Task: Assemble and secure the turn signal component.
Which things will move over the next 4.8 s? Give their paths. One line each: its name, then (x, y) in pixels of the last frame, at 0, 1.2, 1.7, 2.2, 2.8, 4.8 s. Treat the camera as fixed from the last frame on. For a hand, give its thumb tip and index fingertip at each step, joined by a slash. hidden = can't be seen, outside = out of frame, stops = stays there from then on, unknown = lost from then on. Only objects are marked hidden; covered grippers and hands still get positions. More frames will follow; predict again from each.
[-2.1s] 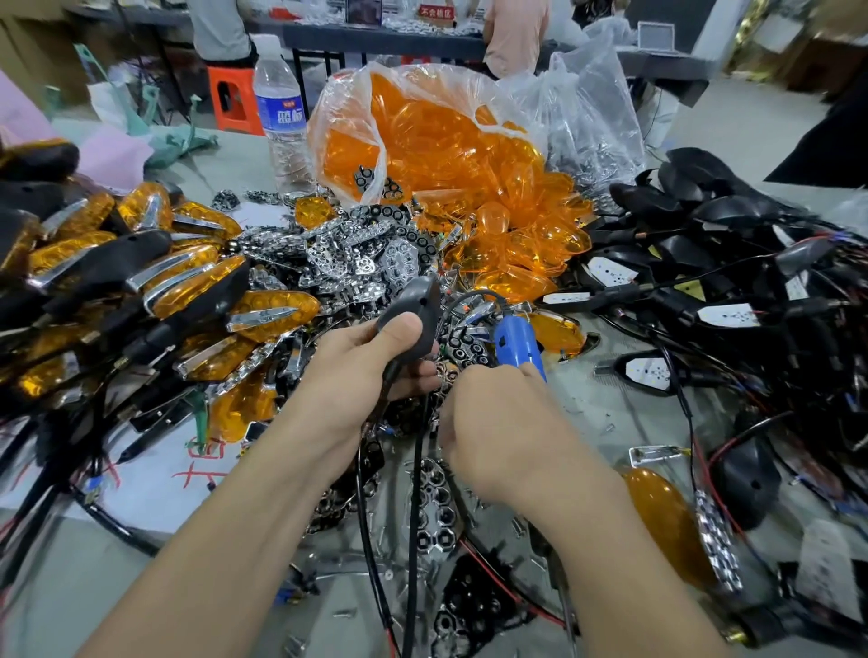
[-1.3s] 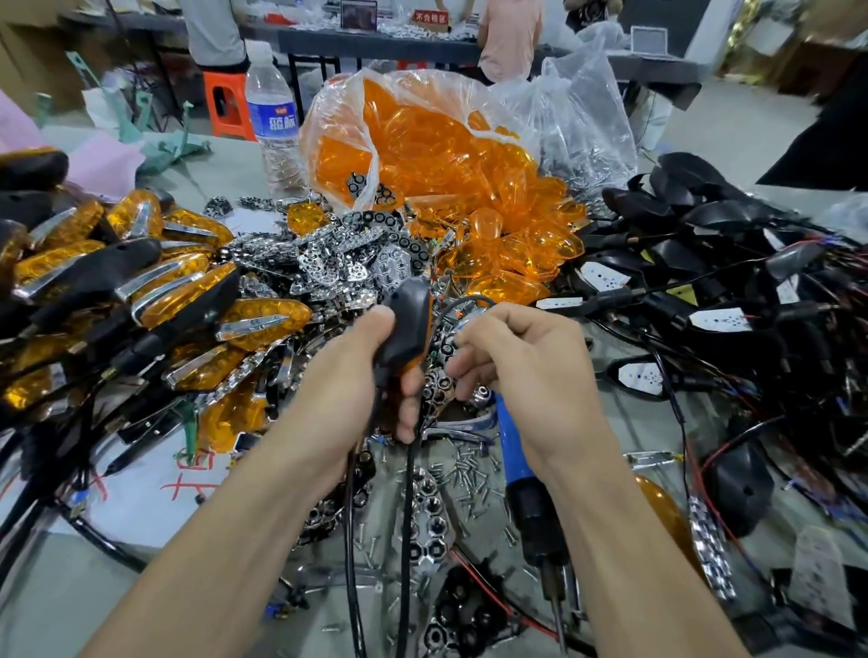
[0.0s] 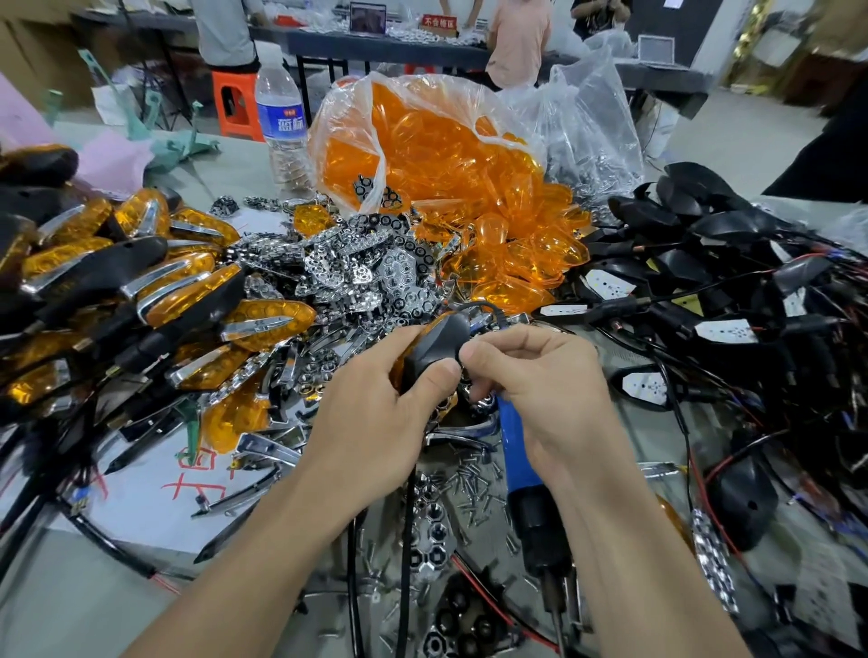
assembled black and amber turn signal: (434, 349) (350, 316) (360, 322) (363, 328) (359, 334) (385, 371)
blue electric screwdriver: (522, 459) (572, 315) (608, 293) (602, 321) (610, 305) hidden
left hand: (449, 354)/(453, 337) (339, 298)/(365, 332) (355, 317)/(366, 315) (373, 327)/(382, 342) (378, 339)/(368, 361) (415, 384)/(410, 388)
right hand: (455, 355)/(468, 356) (534, 329)/(550, 311) (545, 289)/(574, 260) (551, 315)/(574, 277) (525, 323)/(568, 272) unknown

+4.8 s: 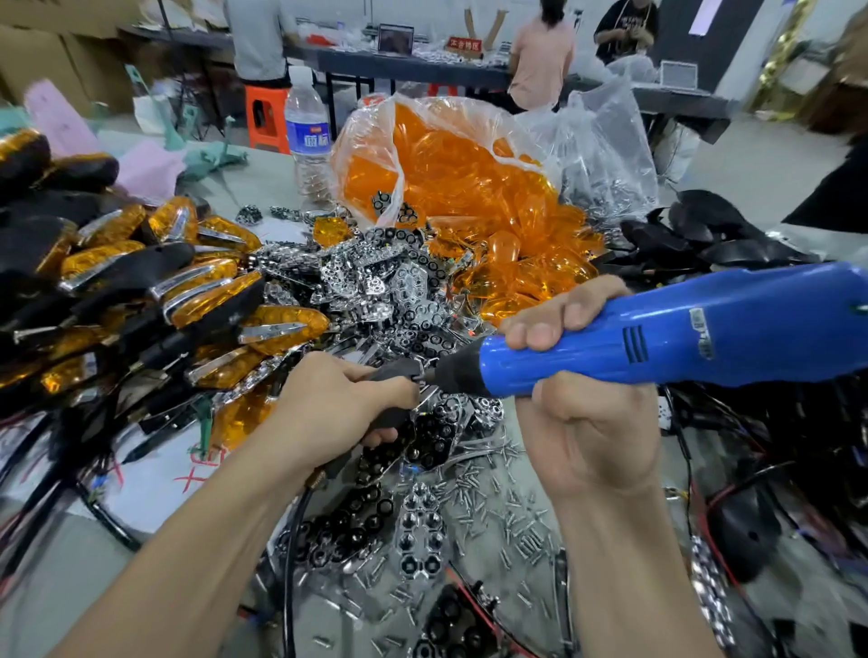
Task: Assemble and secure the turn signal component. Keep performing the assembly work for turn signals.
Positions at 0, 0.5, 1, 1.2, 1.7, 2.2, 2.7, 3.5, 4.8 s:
assembled black and amber turn signal: (392, 380) (393, 390) (319, 329) (306, 315) (138, 227) (149, 263) (145, 298) stops
blue electric screwdriver: hidden hidden (580, 364) (539, 383) (520, 374) (495, 349) (555, 435) stops
left hand: (420, 395)/(415, 398) (417, 403)/(415, 399) (308, 298)/(364, 324) (292, 296)/(349, 305) (185, 234)/(177, 215) (170, 268)/(135, 215) (346, 368)/(356, 304) (403, 333)/(417, 317) (414, 362)/(407, 369)

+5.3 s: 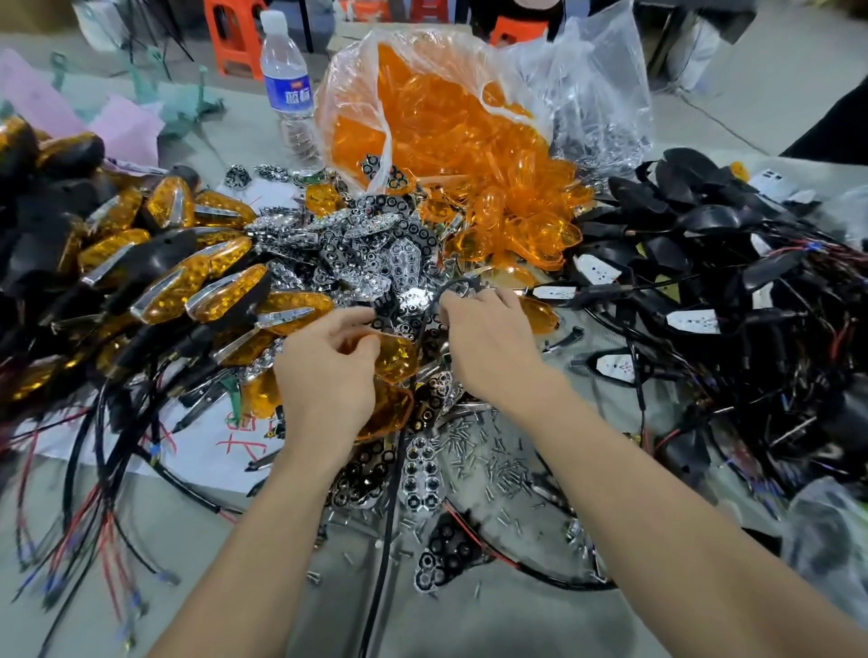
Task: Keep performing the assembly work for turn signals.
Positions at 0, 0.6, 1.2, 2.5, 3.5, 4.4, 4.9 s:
amber lens: (393, 358) (427, 361) (418, 349) (445, 355) (453, 339) (450, 402) (449, 439)
chrome trim strip: hidden (441, 338) (440, 350) (455, 360) hidden hidden hidden
black wired housing with white LED board: hidden hidden hidden hidden hidden (524, 338) (398, 289)
left hand: (375, 333)/(382, 310) (421, 353)/(435, 332) (413, 365)/(402, 315) (441, 338)/(421, 304) (471, 346)/(491, 334) (530, 350)/(541, 310) (381, 276)/(412, 263)
right hand: (465, 342)/(446, 320) (448, 350)/(432, 336) (442, 363)/(430, 343) (458, 374)/(450, 374) (461, 398)/(440, 377) (522, 335)/(524, 334) (443, 365)/(432, 357)

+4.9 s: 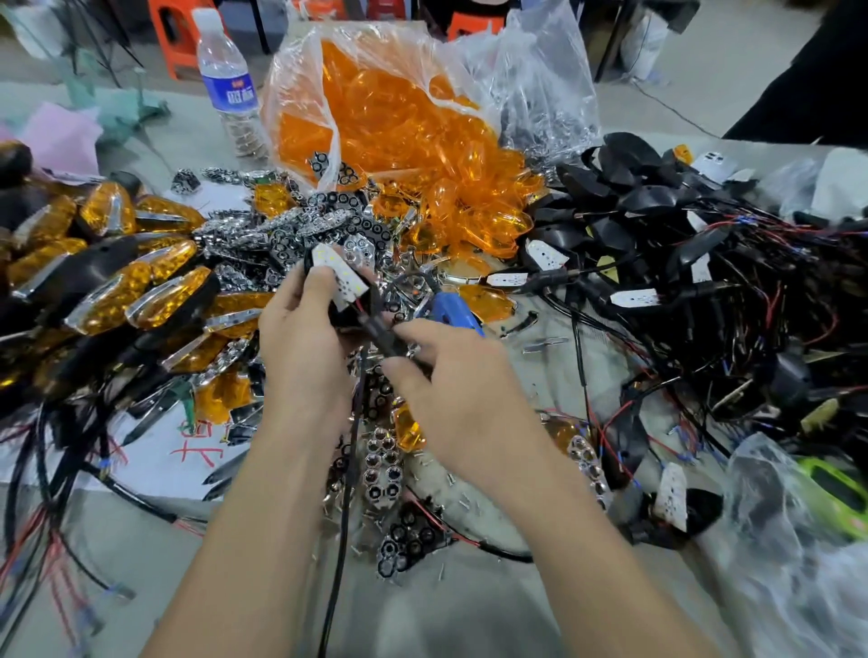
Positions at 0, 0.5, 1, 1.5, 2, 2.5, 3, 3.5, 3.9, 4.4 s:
black wired housing with white LED board: (340, 282) (368, 325) (367, 356) (309, 356) (319, 353) (340, 359) (358, 383) (356, 381) (362, 374) (368, 378)
chrome perforated reflector: hidden hidden hidden hidden (311, 323) (345, 356) (365, 375) (355, 370) (363, 363) (366, 365)
left hand: (325, 270)/(353, 255) (361, 318)/(371, 279) (366, 337)/(384, 321) (301, 339)/(317, 317) (308, 337)/(328, 321) (340, 323)/(361, 310) (360, 342)/(378, 325) (351, 346)/(364, 322) (336, 330)/(372, 318) (367, 352)/(379, 320)
right hand: (390, 355)/(381, 348) (392, 340)/(391, 366) (365, 341)/(377, 331) (314, 304)/(314, 273) (327, 332)/(319, 311) (345, 387)/(331, 326) (364, 383)/(365, 359) (357, 369)/(368, 369) (373, 370)/(376, 374) (361, 372)/(376, 357)

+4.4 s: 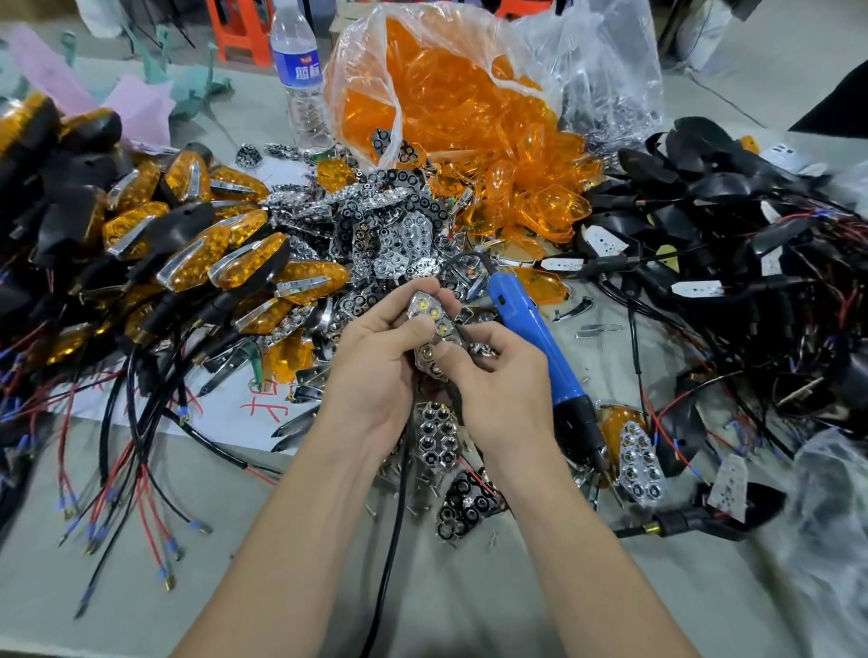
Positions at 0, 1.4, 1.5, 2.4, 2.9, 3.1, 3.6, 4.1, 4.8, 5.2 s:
amber lens: hidden (467, 409) (474, 394) (465, 360) (476, 342) (447, 349) (449, 349) (451, 338) (472, 335) (470, 356)
chrome trim strip: hidden hidden hidden (483, 373) (491, 353) (462, 358) (464, 356) (468, 346) (457, 356) (450, 361)
black wired housing with white LED board: (434, 346) (391, 355) (393, 354) (426, 357) (429, 370) (428, 366) (438, 365) (442, 354) (488, 323) (490, 350)
chrome perforated reflector: (433, 334) (389, 346) (390, 347) (426, 349) (428, 361) (423, 336) hidden hidden hidden hidden
left hand: (433, 321)/(449, 290) (385, 329)/(388, 306) (390, 330)/(390, 307) (427, 338)/(438, 320) (429, 346)/(442, 329) (444, 335)/(455, 329) (432, 340)/(453, 309) (448, 345)/(451, 298) (459, 320)/(476, 291) (451, 331)/(466, 316)
right hand: (428, 339)/(442, 326) (494, 390)/(461, 383) (498, 373)/(480, 372) (427, 384)/(457, 352) (445, 383)/(480, 337) (423, 389)/(457, 338) (439, 388)/(454, 341) (434, 381)/(452, 327) (465, 351)/(463, 309) (446, 370)/(454, 356)

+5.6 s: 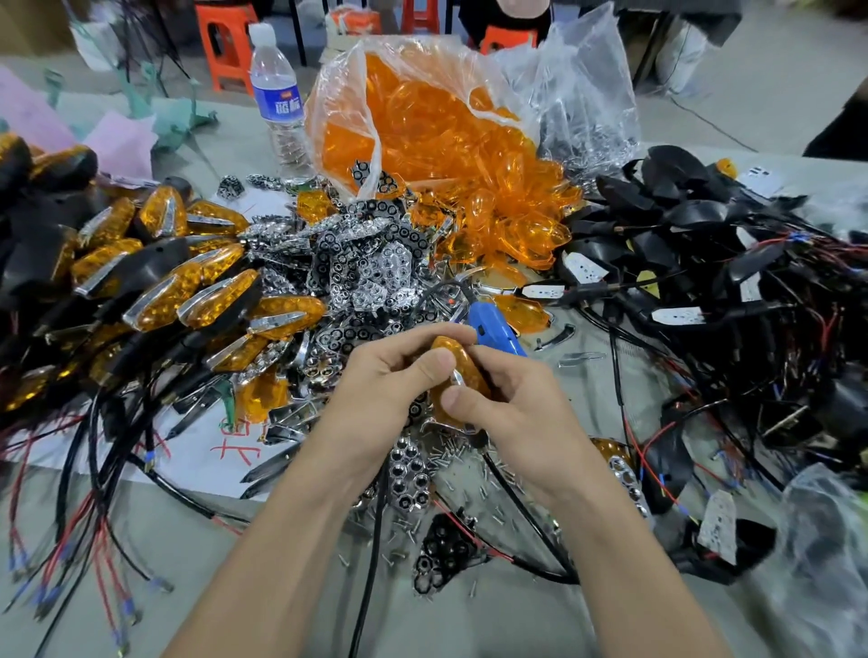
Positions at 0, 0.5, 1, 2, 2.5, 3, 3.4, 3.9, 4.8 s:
amber lens: (457, 380) (468, 308) (490, 321) (494, 336) (499, 336) (489, 336) (486, 346) (501, 343) (476, 346)
chrome trim strip: (456, 381) (469, 324) (496, 337) (491, 356) (496, 360) (475, 356) (485, 358) (498, 361) (495, 350)
black wired housing with white LED board: (475, 387) (462, 322) (467, 316) (468, 331) (472, 331) (465, 325) (486, 319) (458, 346) (453, 342)
left hand: (453, 354)/(471, 336) (462, 304)/(468, 273) (488, 349)/(490, 300) (484, 375)/(498, 312) (491, 367)/(506, 310) (474, 359)/(485, 307) (471, 366)/(474, 296) (486, 367)/(488, 359) (495, 360)/(495, 326)
right hand: (434, 391)/(430, 371) (449, 316)/(439, 310) (494, 328)/(489, 277) (502, 326)/(489, 302) (502, 332)/(490, 306) (488, 340)/(495, 311) (489, 332)/(496, 302) (506, 350)/(491, 314) (493, 317)/(479, 315)

